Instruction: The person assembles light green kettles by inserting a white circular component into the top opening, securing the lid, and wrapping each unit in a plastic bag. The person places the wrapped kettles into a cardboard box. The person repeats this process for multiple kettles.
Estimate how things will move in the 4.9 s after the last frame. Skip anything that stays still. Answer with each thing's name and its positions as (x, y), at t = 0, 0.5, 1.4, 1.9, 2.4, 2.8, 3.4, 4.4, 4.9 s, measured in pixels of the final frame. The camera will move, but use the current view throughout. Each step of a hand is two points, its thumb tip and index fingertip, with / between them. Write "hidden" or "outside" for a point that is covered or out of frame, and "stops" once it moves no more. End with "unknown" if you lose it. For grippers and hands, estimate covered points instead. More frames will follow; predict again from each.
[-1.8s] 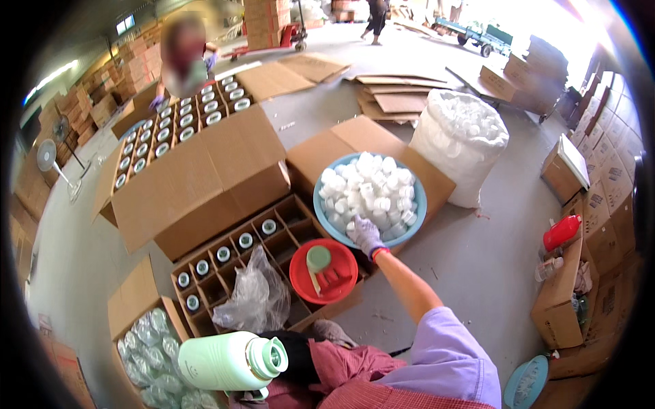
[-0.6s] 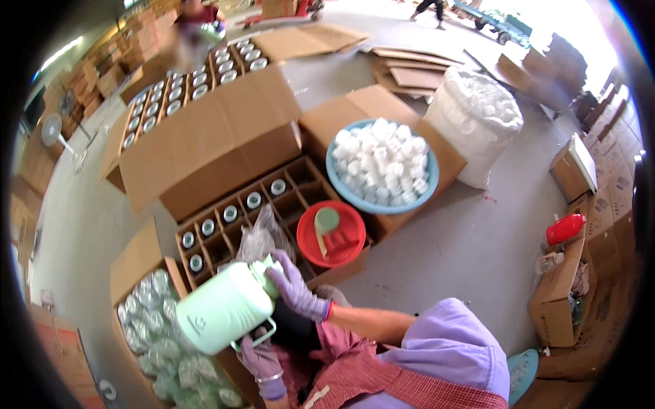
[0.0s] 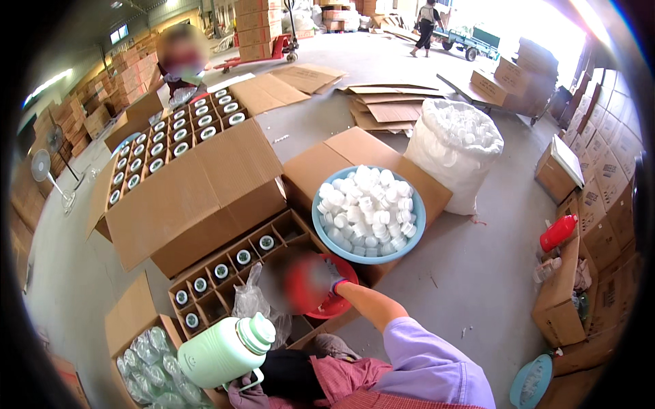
light green kettle: (222, 352) (222, 356) (198, 374) (307, 400) (313, 404) stops
light green cup lid: (301, 309) (276, 361) (241, 360) (258, 382) (268, 397) stops
clear plastic bag: hidden hidden hidden outside outside outside outside (179, 382) (174, 369)
bunch of clear plastic bags: (256, 300) (256, 300) (256, 300) (256, 300) (256, 300) (256, 300) (256, 300) (232, 317) (245, 301)
left hand: (230, 380)/(230, 371) (234, 378)/(229, 370) (218, 405)/(217, 394) outside/(273, 408) outside outside unknown
right hand: (310, 284)/(304, 264) (286, 384)/(268, 377) (259, 373)/(236, 329) (251, 370)/(237, 369) (242, 346)/(243, 346) (247, 330)/(248, 329) (205, 378)/(189, 370) (186, 321)/(182, 323) (207, 365)/(204, 355)

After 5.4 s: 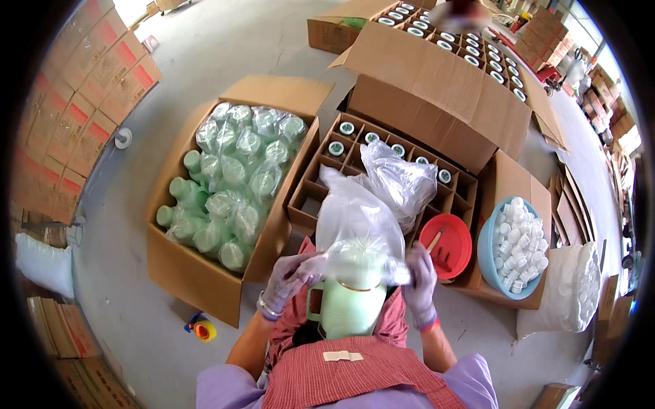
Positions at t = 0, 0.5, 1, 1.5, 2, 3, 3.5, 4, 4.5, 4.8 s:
light green kettle: (351, 305) (341, 300) (247, 274) (201, 196) (207, 195) (200, 189) stops
light green cup lid: (359, 264) (271, 273) (209, 275) hidden hidden hidden hidden hidden hidden hidden
clear plastic bag: (357, 227) (345, 283) (229, 286) (190, 201) (200, 190) stops
light green kettle: (175, 220) (175, 220) (175, 220) (175, 220) (175, 220) (175, 216) (187, 172) (351, 315) (367, 302) (354, 294)
light green cup lid: (166, 216) (166, 216) (166, 216) (166, 216) (166, 216) (164, 213) (148, 168) (336, 265) (407, 219) (455, 243)
left hand: (311, 266)/(321, 254) (293, 298)/(302, 283) (251, 307)/(255, 294) (211, 211)/(208, 212) (221, 212)/(217, 214) (177, 216)/(155, 209) (167, 218)/(141, 144) (287, 238)/(331, 241) (356, 253)/(352, 240) (340, 251)/(329, 249)
right hand: (400, 269)/(404, 263) (375, 348)/(371, 341) (307, 274)/(290, 258) (282, 248)/(275, 234) (275, 249)/(269, 239) (268, 250)/(262, 237) (205, 205)/(203, 133) (337, 276)/(335, 250) (411, 227)/(416, 228) (441, 242)/(450, 242)

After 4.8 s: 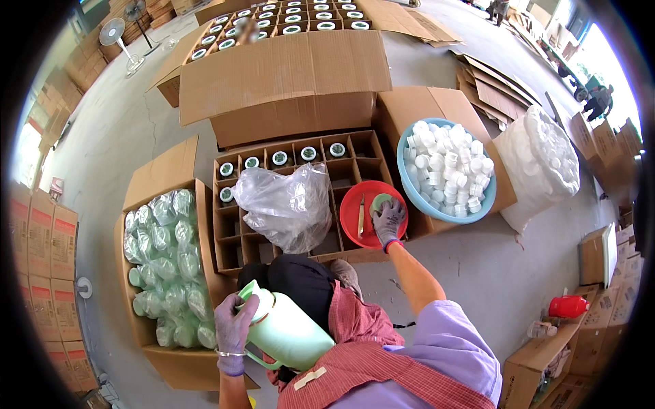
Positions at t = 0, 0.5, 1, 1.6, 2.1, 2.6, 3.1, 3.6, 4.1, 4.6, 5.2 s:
light green kettle: (287, 329) (244, 317) (251, 322) (225, 285) (243, 264) (215, 246) (200, 246) (204, 256) (225, 242) (224, 241) (233, 232)
small knife with pale handle: (361, 218) (350, 211) (336, 203) (302, 257) (305, 292) (292, 294) (279, 296) (297, 337) (284, 333) (284, 335) (299, 317)
left hand: (253, 301)/(249, 301) (217, 327)/(198, 303) (207, 324)/(176, 300) (251, 305)/(209, 274) (278, 294)/(252, 260) (281, 287)/(273, 268) (264, 279)/(258, 275) (268, 293)/(229, 274) (262, 292)/(219, 273) (264, 278)/(222, 240) (274, 262)/(245, 246)
right hand: (371, 211)/(380, 205) (355, 209)/(360, 201) (331, 212)/(334, 199) (303, 261)/(287, 241) (314, 295)/(305, 285) (321, 288)/(323, 282) (290, 300)/(298, 301) (267, 310)/(260, 328) (248, 293)/(242, 305) (261, 294)/(251, 306) (266, 294)/(279, 297)

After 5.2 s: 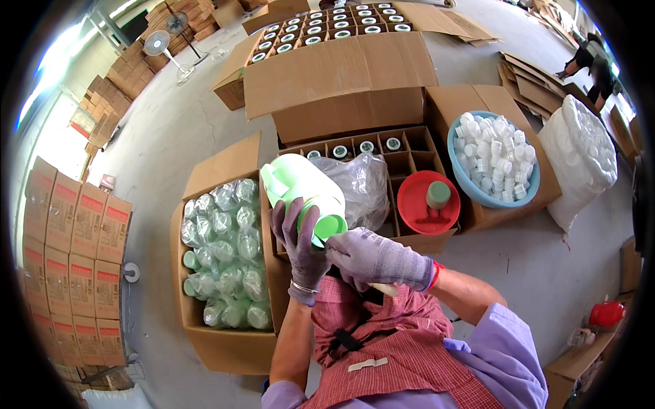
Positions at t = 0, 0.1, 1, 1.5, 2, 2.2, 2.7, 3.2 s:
light green kettle: (305, 191) (311, 196) (335, 228) (361, 306) (359, 299) stops
small knife with pale handle: (358, 268) (331, 243) (419, 202) stops
light green round kettle base: hidden hidden (374, 204) (336, 273) (328, 275) (335, 271) (297, 226) (331, 228)
left hand: (337, 228)/(313, 208) (339, 227)/(312, 204) (279, 273)/(282, 254) (304, 266)/(313, 259) (292, 263)/(307, 252) (300, 281)/(311, 266) (260, 240)/(289, 219) (347, 262)/(333, 227)
right hand: (328, 252)/(339, 259) (336, 246)/(345, 249) (381, 235)/(379, 202) (342, 288)/(341, 275) (359, 273)/(355, 245) (372, 258)/(370, 229) (309, 255)/(299, 207) (331, 231)/(319, 216)

